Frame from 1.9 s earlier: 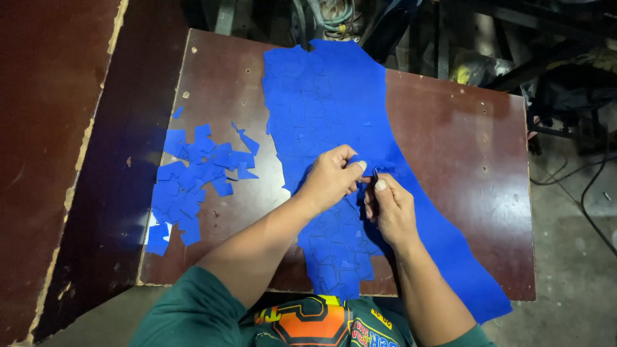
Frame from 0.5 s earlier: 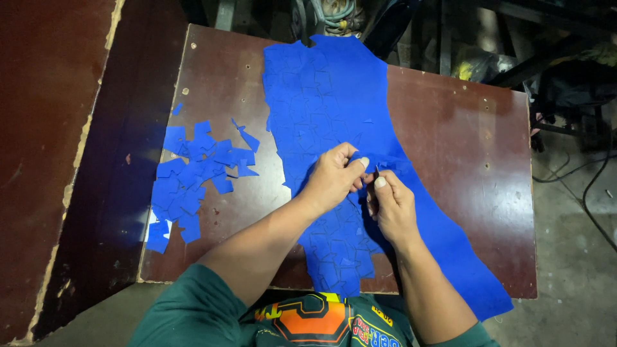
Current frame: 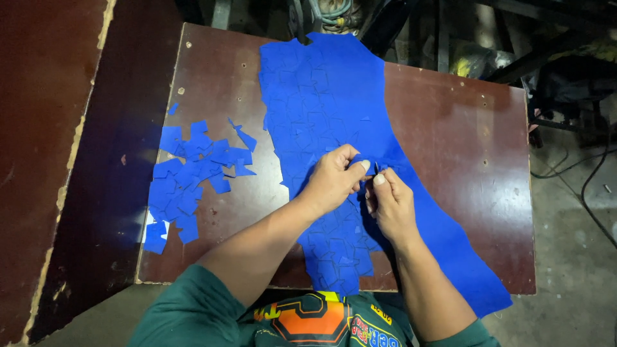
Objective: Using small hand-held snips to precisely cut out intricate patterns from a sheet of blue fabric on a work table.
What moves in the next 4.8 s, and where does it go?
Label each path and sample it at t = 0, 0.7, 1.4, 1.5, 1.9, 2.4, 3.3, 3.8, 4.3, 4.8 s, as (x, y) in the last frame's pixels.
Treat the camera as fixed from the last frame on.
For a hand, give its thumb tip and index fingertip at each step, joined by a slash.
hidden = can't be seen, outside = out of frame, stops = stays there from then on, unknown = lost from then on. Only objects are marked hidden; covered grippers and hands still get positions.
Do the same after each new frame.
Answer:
red-handled thread snips: (375, 177) (378, 178) (393, 180) (399, 186) (402, 180) (378, 181) (370, 184) stops
small blue fabric patch: (365, 164) (368, 167) (368, 170) (369, 172) (373, 177) (361, 154) (364, 159) stops
pointed blue fabric scrap: hidden (386, 165) (408, 162) (419, 155) (425, 154) stops
left hand: (363, 166)/(365, 169) (367, 170)/(367, 174) (367, 176)/(368, 178) (366, 178)/(369, 177) (372, 187)/(372, 181) (359, 159)/(361, 157) (360, 165)/(361, 164) (364, 168)/(364, 169) (364, 169)/(364, 169) (362, 163)/(363, 164)
right hand: (379, 177)/(366, 186) (380, 173)/(369, 194) (403, 169)/(384, 167) (414, 165)/(392, 156) (384, 175)/(391, 173) (381, 180)/(369, 168) (376, 178)/(361, 180) stops

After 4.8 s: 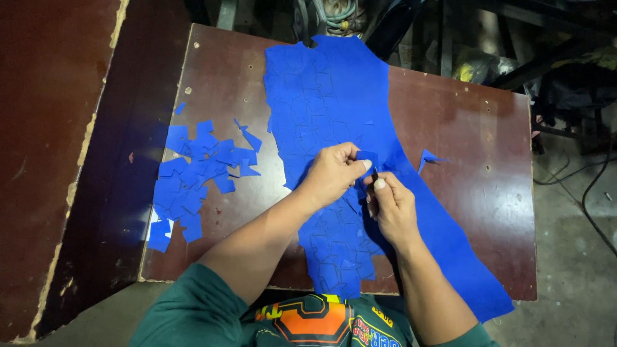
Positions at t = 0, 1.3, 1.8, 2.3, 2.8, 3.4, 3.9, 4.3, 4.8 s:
red-handled thread snips: (375, 183) (380, 179) (385, 178) (397, 184) (373, 188) (371, 186) (371, 184) (378, 181) (395, 188)
left hand: (365, 166)/(366, 166) (371, 178)/(371, 179) (369, 177)/(371, 178) (366, 165)/(366, 161) (365, 167)/(365, 167) (361, 169)/(365, 169) (363, 171)/(365, 171) (361, 171)/(364, 171) (357, 156)/(359, 158)
right hand: (379, 180)/(365, 184) (384, 178)/(370, 184) (390, 174)/(377, 178) (412, 171)/(405, 153) (381, 180)/(364, 179) (378, 180)/(361, 183) (377, 181)/(363, 186) (386, 176)/(369, 179) (410, 173)/(390, 160)

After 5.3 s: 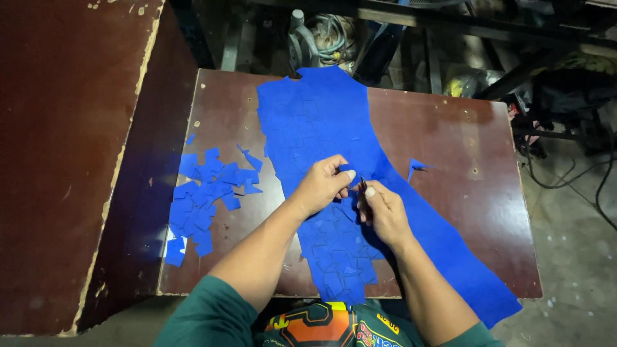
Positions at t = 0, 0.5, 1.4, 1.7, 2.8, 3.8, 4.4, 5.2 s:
red-handled thread snips: (363, 195) (363, 190) (362, 189) (363, 189) (365, 186) (374, 182) (368, 183) (411, 181)
small blue fabric patch: (350, 173) (354, 179) (354, 180) (355, 181) (355, 181) (311, 171) hidden hidden
left hand: (353, 175)/(354, 178) (354, 182)/(355, 183) (353, 182)/(354, 185) (355, 183)/(355, 186) (358, 185)/(358, 189) (316, 174)/(313, 168) (267, 196)/(245, 165) (343, 206)/(335, 169)
right hand: (368, 188)/(353, 190) (367, 187)/(354, 195) (366, 186)/(353, 193) (366, 186)/(352, 193) (368, 183)/(354, 191) (377, 183)/(366, 171) (372, 182)/(360, 178) (400, 182)/(407, 172)

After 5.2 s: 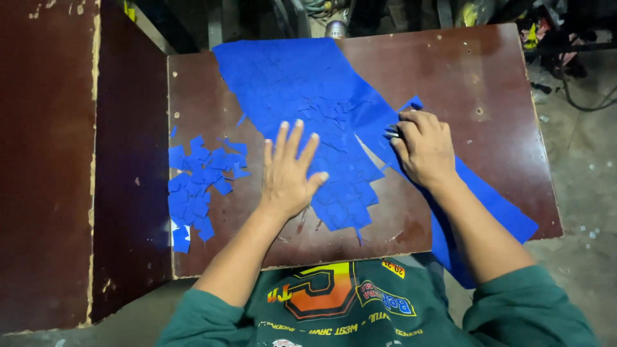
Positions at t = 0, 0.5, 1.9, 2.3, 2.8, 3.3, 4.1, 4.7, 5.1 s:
red-handled thread snips: (403, 136) (410, 136) (410, 136) (391, 136) (400, 142) (400, 144) (411, 145) (407, 143) (411, 152)
left hand: (328, 175)/(317, 138) (338, 186)/(330, 153) (336, 183)/(327, 153) (343, 171)/(331, 156) (342, 170)/(345, 151) (363, 182)/(359, 155) (347, 164)/(349, 149) (336, 189)/(344, 172) (336, 206)/(337, 178)
right hand: (391, 139)/(398, 127) (485, 114)/(477, 102) (397, 137)/(406, 116) (394, 148)/(394, 129) (398, 147)/(399, 135) (391, 147)/(399, 137) (373, 186)/(377, 140) (406, 149)/(415, 142) (410, 153)/(413, 147)

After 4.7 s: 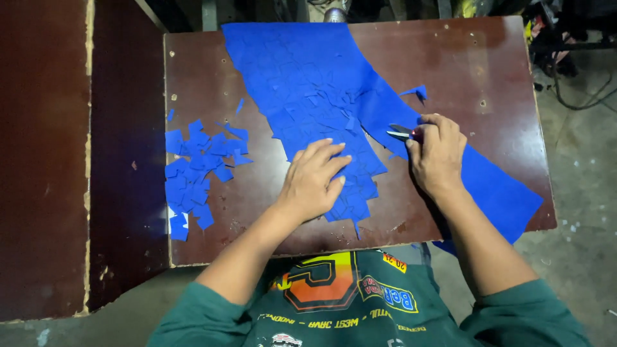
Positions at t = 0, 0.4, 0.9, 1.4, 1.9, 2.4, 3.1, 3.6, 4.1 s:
red-handled thread snips: (411, 134) (417, 142) (378, 178) (366, 178) (366, 175) (366, 177) (397, 172) (404, 156) (411, 161)
large blue fabric sheet: (351, 116) (351, 115) (353, 113) (355, 109) (357, 111) (360, 113) (358, 110) (364, 106) (373, 112)
left hand: (341, 178)/(349, 161) (339, 196)/(341, 168) (336, 187)/(330, 160) (333, 193)/(307, 168) (328, 173)/(317, 166) (330, 168)/(321, 173) (315, 168)/(316, 162) (309, 167)/(302, 149) (345, 169)/(342, 133)
right hand: (409, 140)/(419, 133) (415, 144)/(418, 138) (367, 176)/(361, 163) (358, 178)/(358, 153) (362, 174)/(362, 152) (364, 178)/(364, 153) (399, 168)/(393, 151) (408, 155)/(408, 133) (412, 162)/(412, 138)

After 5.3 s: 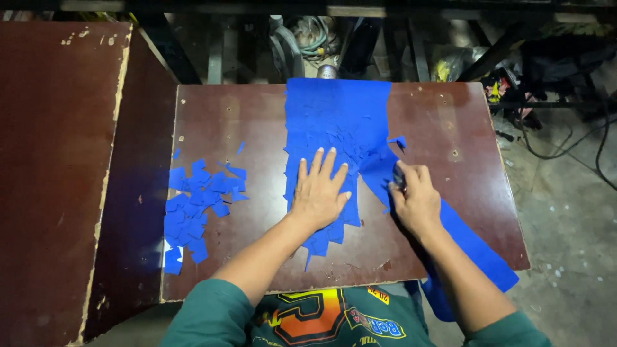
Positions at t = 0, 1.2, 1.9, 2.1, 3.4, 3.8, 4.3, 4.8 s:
red-handled thread snips: (399, 179) (403, 181) (424, 177) (402, 190) (391, 218) (389, 225) (383, 228) (383, 229)
large blue fabric sheet: (358, 162) (379, 160) (377, 169) (371, 168) (358, 175) stops
left hand: (348, 194)/(345, 167) (352, 194)/(351, 177) (384, 203)/(374, 207) (374, 189)/(357, 186) (342, 209)/(343, 199) (340, 200)/(344, 191) (349, 196)/(342, 194) (347, 199)/(342, 191)
right hand: (392, 186)/(398, 165) (391, 186)/(406, 195) (404, 176)/(405, 182) (385, 195)/(391, 208) (382, 209)/(376, 220) (375, 211)/(377, 227) (372, 210)/(368, 223) (374, 214)/(369, 226)

